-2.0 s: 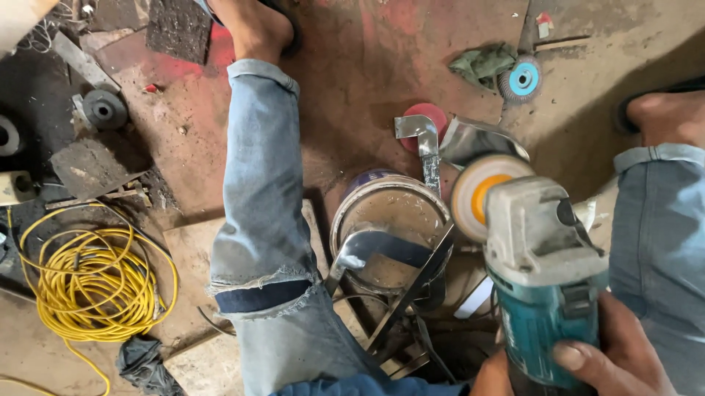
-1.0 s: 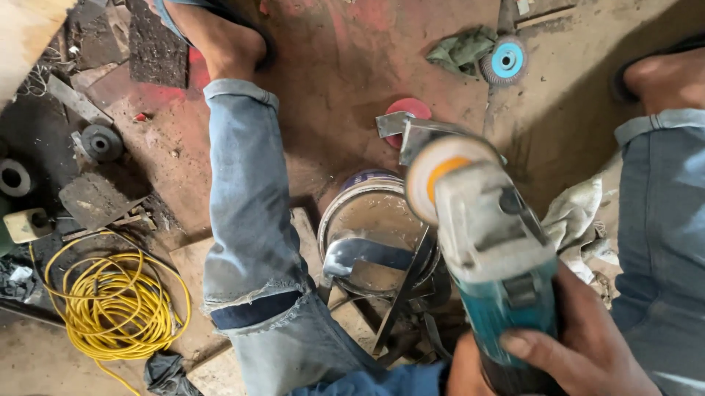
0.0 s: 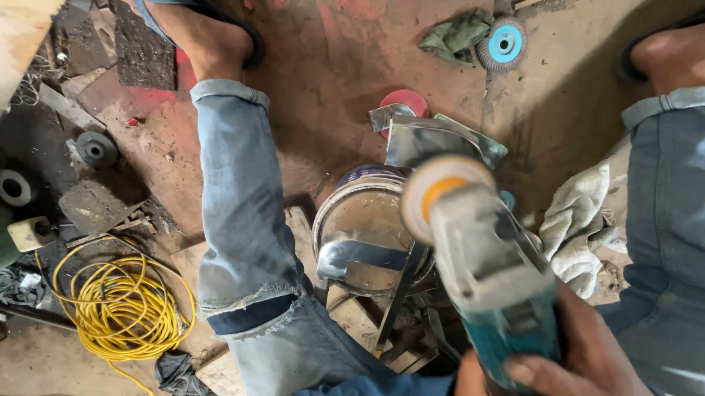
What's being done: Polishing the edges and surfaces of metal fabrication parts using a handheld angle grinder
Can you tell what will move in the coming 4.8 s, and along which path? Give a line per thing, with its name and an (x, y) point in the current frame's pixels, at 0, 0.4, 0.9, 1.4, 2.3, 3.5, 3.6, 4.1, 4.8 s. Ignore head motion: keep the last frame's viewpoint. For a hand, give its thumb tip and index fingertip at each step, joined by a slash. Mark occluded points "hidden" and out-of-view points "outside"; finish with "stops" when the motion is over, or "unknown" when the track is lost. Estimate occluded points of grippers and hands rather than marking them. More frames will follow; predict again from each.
teal angle grinder: (496, 284) (488, 271) (492, 271) (508, 280) (479, 262) (477, 286) (474, 277) (464, 274) (447, 271)
left hand: (248, 25)/(209, 9) (255, 36)/(208, 18) (241, 14)/outside (236, 19)/(195, 8) (250, 15)/(212, 1) outside (237, 24)/outside outside outside
right hand: (506, 350)/(482, 282) (501, 342)/(484, 275) (504, 344)/(493, 260) (509, 346)/(502, 272) (480, 329)/(478, 249) (484, 341)/(470, 267) (485, 337)/(473, 256) (492, 337)/(469, 245) (491, 338)/(463, 246)

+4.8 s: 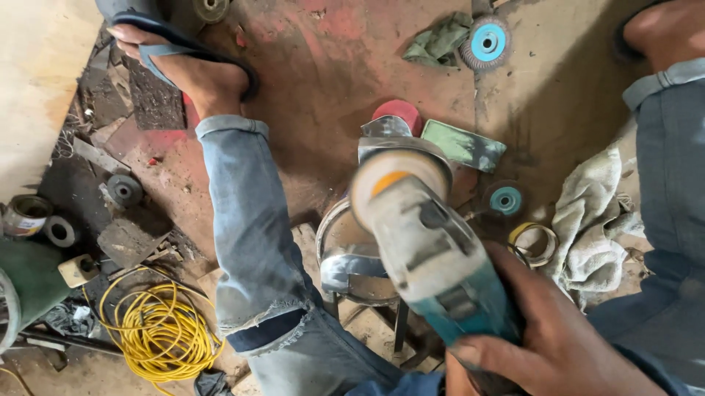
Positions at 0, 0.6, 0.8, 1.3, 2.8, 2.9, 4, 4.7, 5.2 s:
teal angle grinder: (436, 271) (424, 265) (476, 279) (466, 272) (488, 287) (496, 284) (456, 284) (468, 263) (470, 259)
left hand: (215, 29)/(111, 38) (221, 17)/(123, 37) (237, 28)/(126, 23) (234, 26)/(116, 39) (133, 39)/(126, 37) (219, 33)/(120, 45) (248, 31)/(121, 38) (236, 23)/(116, 38) (223, 44)/(190, 44)
right hand: (457, 332)/(441, 245) (441, 328)/(431, 234) (480, 323)/(466, 248) (475, 333)/(466, 247) (490, 341)/(483, 274) (495, 337)/(490, 264) (484, 345)/(469, 251) (470, 325)/(472, 242) (465, 326)/(465, 242)

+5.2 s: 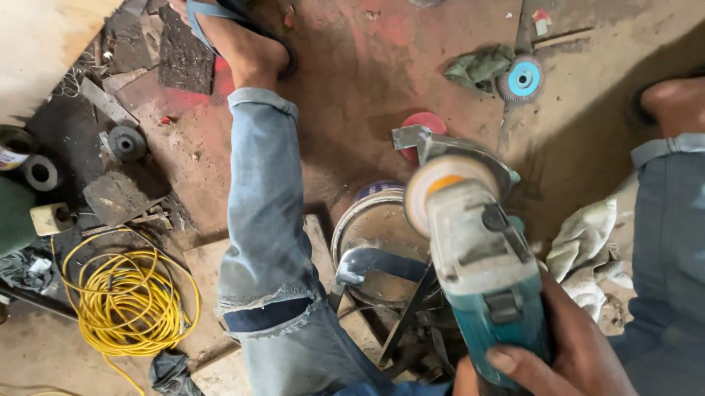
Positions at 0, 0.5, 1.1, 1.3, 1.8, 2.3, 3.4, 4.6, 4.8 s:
teal angle grinder: (487, 273) (498, 269) (547, 267) (522, 257) (545, 244) (528, 237) (540, 233) stops
left hand: (277, 18)/(245, 9) (295, 25)/(243, 4) (478, 189)/(443, 178) (521, 258)/(515, 233) (517, 369)/(544, 314) (512, 351)/(531, 310) (507, 353)/(533, 303) (507, 355)/(531, 297) (507, 354)/(532, 304)
right hand: (491, 331)/(490, 254) (497, 333)/(499, 258) (517, 338)/(554, 267) (511, 330)/(550, 265) (512, 314)/(552, 255) (498, 308)/(538, 246) (507, 303)/(552, 241) stops

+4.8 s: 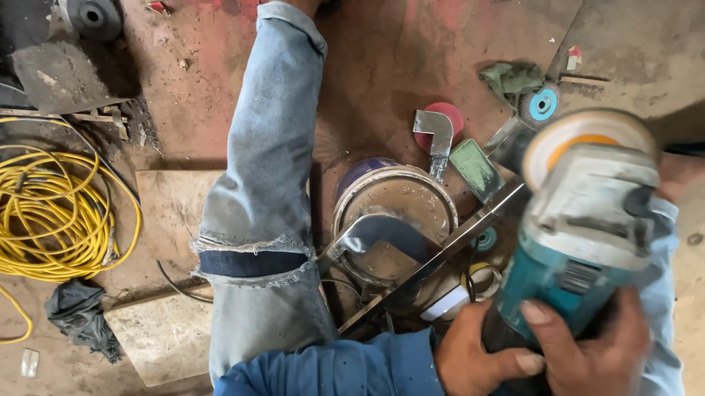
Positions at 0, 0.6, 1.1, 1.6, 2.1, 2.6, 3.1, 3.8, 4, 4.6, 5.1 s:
teal angle grinder: (582, 244) (574, 242) (581, 263) (569, 259) (537, 256) (528, 255) (566, 262) (572, 265) (562, 256) stops
left hand: (536, 352)/(544, 310) (532, 347)/(543, 306) (534, 367)/(550, 332) (529, 361)/(544, 320) (521, 359)/(527, 320) (512, 363)/(503, 312) (531, 370)/(536, 330) (536, 372)/(543, 332) (533, 368)/(540, 320) (525, 367)/(533, 329) (528, 370)/(535, 330)
right hand: (529, 303)/(581, 254) (526, 304)/(579, 258) (530, 330)/(564, 289) (528, 324)/(558, 283) (508, 317)/(530, 276) (501, 315)/(524, 270) (521, 319)/(541, 290) (528, 325)/(552, 307) (521, 317)/(542, 285) (520, 322)/(557, 291) (522, 321)/(555, 285)

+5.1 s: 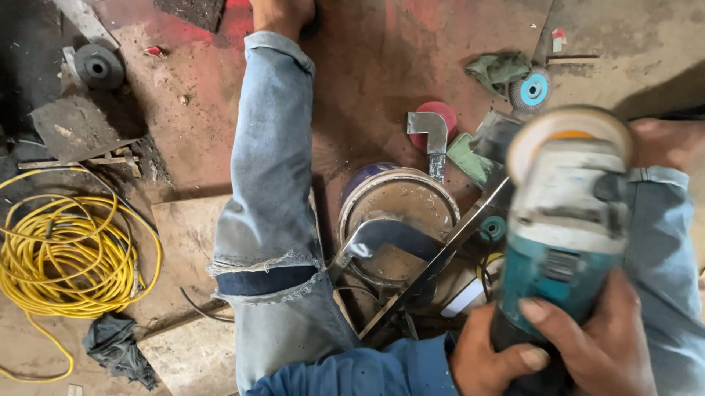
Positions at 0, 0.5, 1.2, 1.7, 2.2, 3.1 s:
teal angle grinder: (566, 235) (555, 231) (563, 223) (586, 245) (577, 254) (581, 250)
left hand: (539, 348)/(546, 310) (538, 342)/(546, 296) (538, 336)/(549, 296) (550, 356)/(556, 320) (545, 358)/(562, 318) (549, 358)/(556, 320)
right hand: (530, 302)/(561, 263) (528, 300)/(547, 255) (535, 292)/(562, 263) (549, 310)/(582, 304) (541, 320)/(573, 289) (545, 314)/(571, 288)

